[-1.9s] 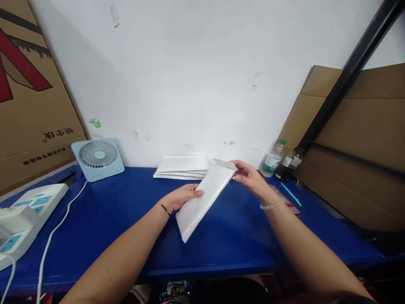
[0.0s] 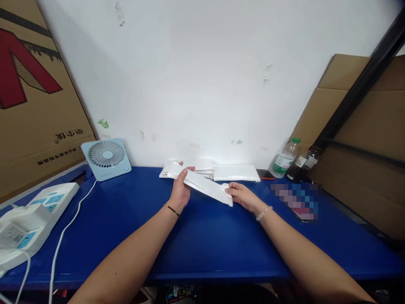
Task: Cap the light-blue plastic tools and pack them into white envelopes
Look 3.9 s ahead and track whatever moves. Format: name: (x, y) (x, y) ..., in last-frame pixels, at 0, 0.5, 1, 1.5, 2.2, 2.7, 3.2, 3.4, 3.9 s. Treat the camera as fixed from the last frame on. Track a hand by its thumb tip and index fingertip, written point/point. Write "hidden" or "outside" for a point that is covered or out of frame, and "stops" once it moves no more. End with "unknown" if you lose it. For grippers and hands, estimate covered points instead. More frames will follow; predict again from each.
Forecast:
white padded envelope with open flap: (201, 184) (191, 179) (159, 166) (144, 195) (147, 194) stops
left hand: (187, 169)/(183, 163) (181, 163)/(177, 153) (163, 162)/(161, 134) (184, 196)/(183, 176) (205, 205)/(203, 205) (211, 195)/(209, 195) (212, 197)/(209, 194) (212, 198)/(209, 200) (211, 197)/(205, 195)
right hand: (226, 190)/(226, 189) (219, 211)/(214, 190) (218, 207)/(212, 192) (229, 191)/(225, 179) (234, 206)/(233, 202) (226, 194)/(223, 194) (226, 199)/(226, 196) (225, 198)/(227, 198) (232, 202)/(232, 199)

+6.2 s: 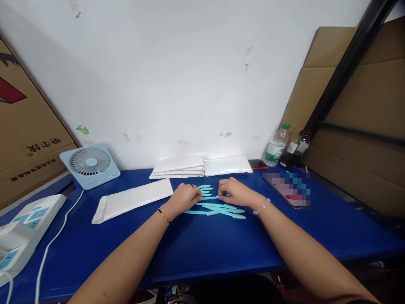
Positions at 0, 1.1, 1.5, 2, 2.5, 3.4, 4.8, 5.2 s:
light-blue plastic tool: hidden (200, 216) (200, 216) (200, 216) (200, 216) (200, 216) (207, 206) (215, 210)
left hand: (201, 197)/(200, 200) (203, 196)/(198, 199) (195, 188)/(192, 194) (204, 198)/(203, 198) (197, 192)/(198, 190) (198, 192)/(196, 194) (208, 202)/(203, 184) (219, 207)/(213, 187)
right hand: (222, 197)/(222, 199) (226, 193)/(228, 194) (228, 190)/(229, 191) (234, 213)/(234, 209) (230, 189)/(230, 189) (228, 192)/(233, 197) (229, 184)/(224, 174) (223, 186)/(216, 179)

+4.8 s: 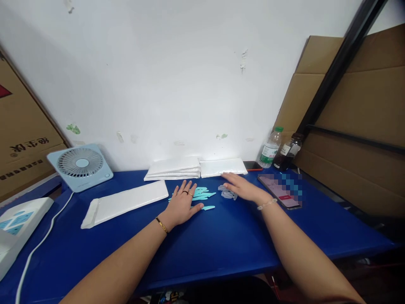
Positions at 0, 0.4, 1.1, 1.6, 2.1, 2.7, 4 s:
light-blue plastic tool: (202, 209) (211, 212) (216, 224) (212, 225) stops
left hand: (203, 205)/(199, 186) (215, 209)/(209, 189) (228, 237)/(220, 203) (196, 188)/(195, 187) (194, 186)/(194, 188) stops
right hand: (224, 186)/(220, 176) (219, 188)/(212, 181) (222, 185)/(213, 178) (225, 178)/(222, 179) (219, 183)/(219, 184) (219, 181)/(219, 183) (214, 183)/(214, 184)

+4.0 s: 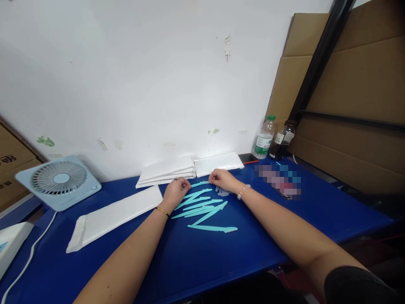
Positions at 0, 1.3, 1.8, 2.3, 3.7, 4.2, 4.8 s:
left hand: (189, 186)/(189, 188) (193, 187)/(191, 191) (196, 190)/(194, 188) (197, 192)/(195, 193) (199, 196)/(196, 197) (200, 196)/(197, 197) (199, 191)/(196, 190)
right hand: (211, 182)/(210, 183) (211, 183)/(211, 184) (216, 180)/(214, 181) (218, 185)/(216, 184) (219, 192)/(219, 190) (215, 190)/(214, 191) (217, 186)/(216, 187)

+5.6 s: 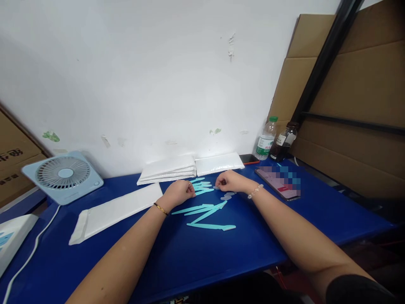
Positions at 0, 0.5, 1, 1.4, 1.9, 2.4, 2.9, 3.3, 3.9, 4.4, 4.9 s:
light-blue plastic tool: hidden hidden hidden (204, 205) (204, 205) (204, 205) (204, 205) (204, 205) (206, 204) (203, 196) (200, 190)
light-blue plastic tool: hidden (189, 209) (189, 209) (189, 209) (193, 203) (197, 198) (201, 193) (203, 191) hidden hidden hidden
light-blue plastic tool: hidden hidden hidden (198, 202) (198, 194) (199, 189) hidden hidden hidden hidden hidden
small clear plastic cap: hidden hidden hidden hidden hidden (223, 198) (223, 198) (223, 198) (222, 197) (220, 191) (213, 187)
left hand: (194, 195)/(193, 196) (191, 199)/(190, 199) (193, 198)/(193, 198) (198, 202)/(195, 198) (194, 197)/(194, 197) (198, 193)/(198, 192) (199, 195)/(199, 195) (200, 194)/(200, 193) (206, 203)/(203, 198) (199, 196)/(198, 199) (194, 191)/(195, 193)
right hand: (221, 189)/(217, 189) (220, 197)/(218, 196) (215, 192)/(215, 193) (232, 193)/(227, 191) (227, 193)/(224, 192) (223, 189)/(220, 188) (224, 194)/(224, 193) (219, 190)/(220, 190) (226, 197)/(223, 194) (227, 192)/(225, 192) (221, 185)/(220, 186)

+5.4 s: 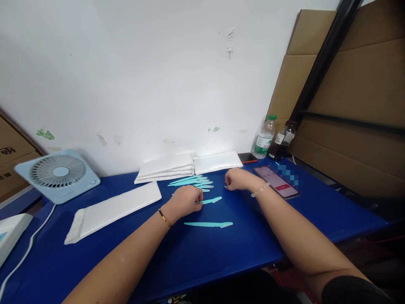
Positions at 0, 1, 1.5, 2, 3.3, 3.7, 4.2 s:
light-blue plastic tool: (208, 224) (208, 224) (208, 224) (209, 225) (199, 185) (196, 186) (201, 188)
light-blue plastic tool: (206, 202) (199, 194) (199, 194) (196, 194) (196, 194) (196, 194) hidden
small clear plastic cap: hidden hidden hidden (228, 182) (214, 178) (209, 183) hidden
small clear plastic cap: (227, 187) (215, 190) (211, 191) hidden hidden hidden hidden
left hand: (200, 204)/(199, 204) (190, 196)/(194, 198) (192, 196)/(195, 198) (207, 221)/(207, 211) (195, 193)/(196, 193) (196, 190)/(195, 184) (198, 196)/(197, 187)
right hand: (230, 190)/(230, 188) (222, 191)/(213, 183) (215, 193)/(209, 184) (231, 179)/(230, 179) (217, 175)/(220, 176) (208, 185)/(213, 185) (209, 199)/(203, 180)

